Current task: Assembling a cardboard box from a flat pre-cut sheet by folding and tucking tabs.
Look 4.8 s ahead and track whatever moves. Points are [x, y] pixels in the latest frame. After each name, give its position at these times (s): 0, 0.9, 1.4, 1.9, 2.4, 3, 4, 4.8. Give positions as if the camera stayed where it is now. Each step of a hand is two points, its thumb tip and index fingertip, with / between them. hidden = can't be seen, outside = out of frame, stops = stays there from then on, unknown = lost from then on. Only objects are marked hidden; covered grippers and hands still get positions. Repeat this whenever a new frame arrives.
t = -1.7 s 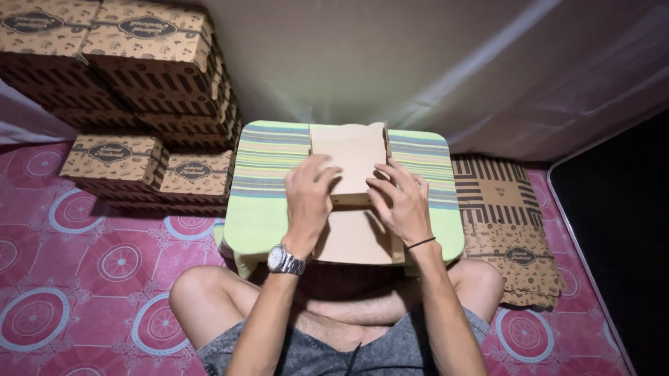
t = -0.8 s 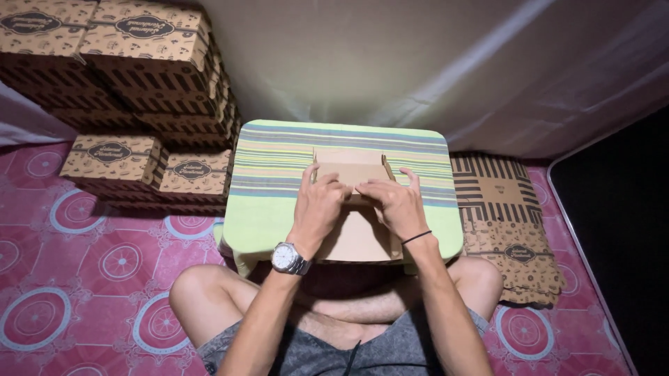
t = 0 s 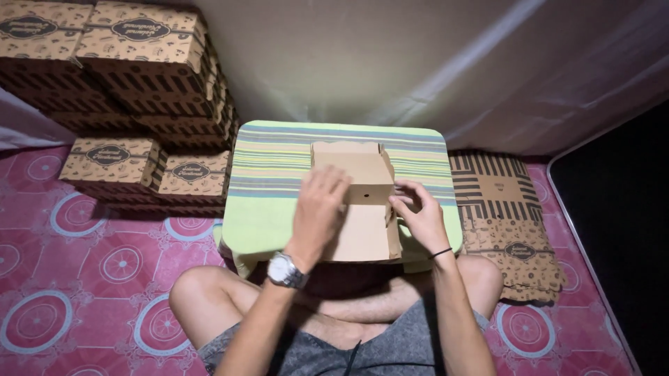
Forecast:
left hand: [344, 203]/[351, 181] [382, 201]/[386, 196] [382, 202]/[385, 198] [385, 196]/[386, 201] [386, 204]/[390, 198] [386, 205]/[390, 199] [377, 204]/[384, 197] [346, 196]/[349, 191]
right hand: [391, 197]/[396, 180] [404, 206]/[406, 192] [393, 206]/[400, 196] [392, 205]/[399, 195] [399, 202]/[399, 192] [396, 204]/[404, 190] [393, 196]/[398, 189] [390, 201]/[395, 187]

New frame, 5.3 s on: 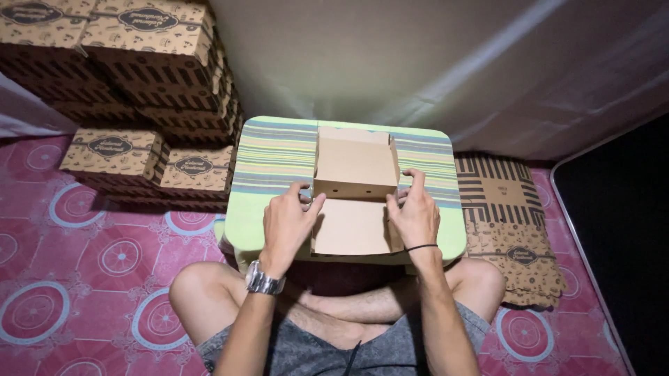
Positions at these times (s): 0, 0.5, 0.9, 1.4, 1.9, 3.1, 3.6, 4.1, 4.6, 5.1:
right hand: [392, 198]/[404, 176] [396, 201]/[405, 173] [372, 198]/[377, 170] [330, 199]/[323, 190] [327, 203]/[324, 191] [320, 206]/[319, 196] [323, 209]/[322, 196] stops

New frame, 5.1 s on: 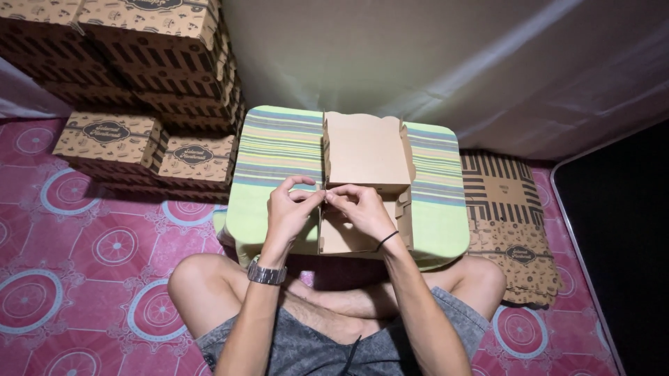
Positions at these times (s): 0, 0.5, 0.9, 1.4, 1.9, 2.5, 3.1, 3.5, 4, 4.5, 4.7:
brown cardboard box with patterned lid: [365, 189] [364, 189] [361, 189] [365, 190] [364, 193] [363, 192] [364, 191] [361, 191] [362, 190] [370, 193] [369, 205]
left hand: [325, 195]/[314, 185] [323, 195]/[317, 183] [317, 192]/[318, 184] [327, 198]/[325, 190] [320, 197]/[320, 185] [313, 199]/[308, 161] [319, 199]/[311, 178] [326, 196]/[316, 203] [337, 191]/[302, 161] [322, 180]/[320, 149] [313, 198]/[321, 171]
right hand: [328, 199]/[328, 194] [333, 198]/[329, 198] [328, 204]/[324, 203] [335, 200]/[329, 202] [376, 198]/[373, 192] [400, 199]/[406, 204] [399, 197]/[404, 205] [399, 199]/[405, 203] [386, 199]/[414, 168] [414, 178]/[441, 148] [423, 187]/[436, 206]

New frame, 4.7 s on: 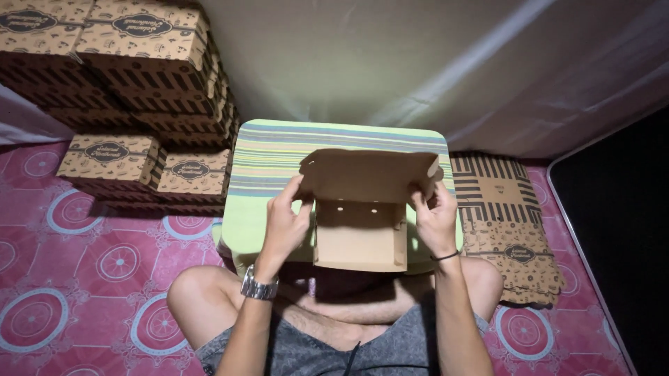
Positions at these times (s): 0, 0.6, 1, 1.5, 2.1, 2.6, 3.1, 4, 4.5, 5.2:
left hand: [306, 205]/[312, 178] [311, 187]/[314, 177] [317, 186]/[309, 174] [331, 189]/[315, 164] [311, 190]/[313, 186] [309, 196]/[317, 182] [313, 198]/[321, 191] [339, 204]/[322, 185] [320, 196]/[312, 183] [348, 212]/[343, 203]
right hand: [414, 190]/[427, 208] [435, 182]/[427, 164] [433, 188]/[434, 167] [424, 190]/[433, 176] [410, 205]/[428, 189] [419, 194]/[431, 186] [421, 194]/[427, 180] [419, 193]/[425, 188] [422, 195]/[428, 187] [397, 204]/[397, 200]

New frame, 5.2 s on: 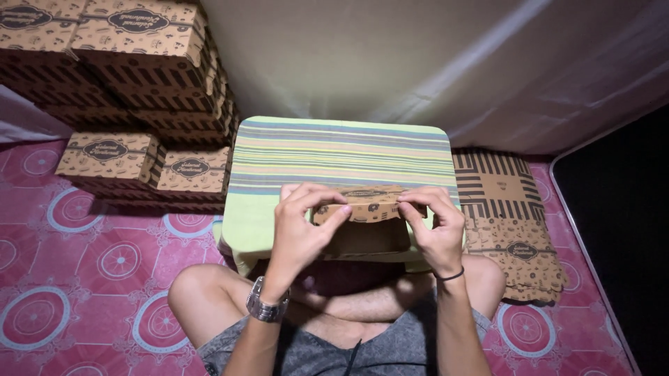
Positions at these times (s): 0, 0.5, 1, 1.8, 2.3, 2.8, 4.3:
brown cardboard box with patterned lid: [364, 218] [368, 219] [369, 219] [361, 215] [358, 213] [346, 212] [343, 210]
left hand: [349, 210]/[345, 201] [360, 202]/[361, 200] [364, 205]/[364, 200] [343, 206]/[341, 178] [372, 217]/[393, 233] [408, 201]/[404, 198] [399, 195]/[405, 194]
right hand: [400, 203]/[400, 198] [395, 203]/[399, 202] [388, 205]/[395, 194] [413, 209]/[428, 190] [420, 196]/[426, 190] [410, 197]/[411, 190] [407, 194]/[428, 188]

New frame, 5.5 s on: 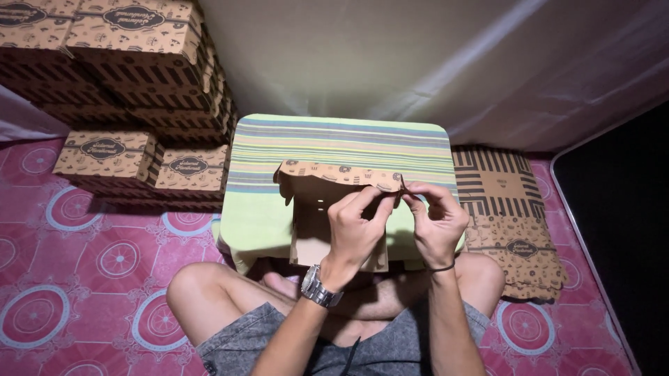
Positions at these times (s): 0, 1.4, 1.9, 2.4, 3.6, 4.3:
brown cardboard box with patterned lid: [338, 210] [337, 211] [360, 215] [359, 209] stops
left hand: [392, 194]/[394, 195] [380, 204]/[383, 202] [362, 222]/[374, 221] [306, 191]/[305, 176] [324, 198]/[316, 181] [315, 186]/[303, 172]
right hand: [404, 193]/[412, 187] [397, 201]/[403, 194] [426, 184]/[437, 176] [423, 178]/[425, 167] [351, 215]/[347, 212] [327, 186]/[330, 187]

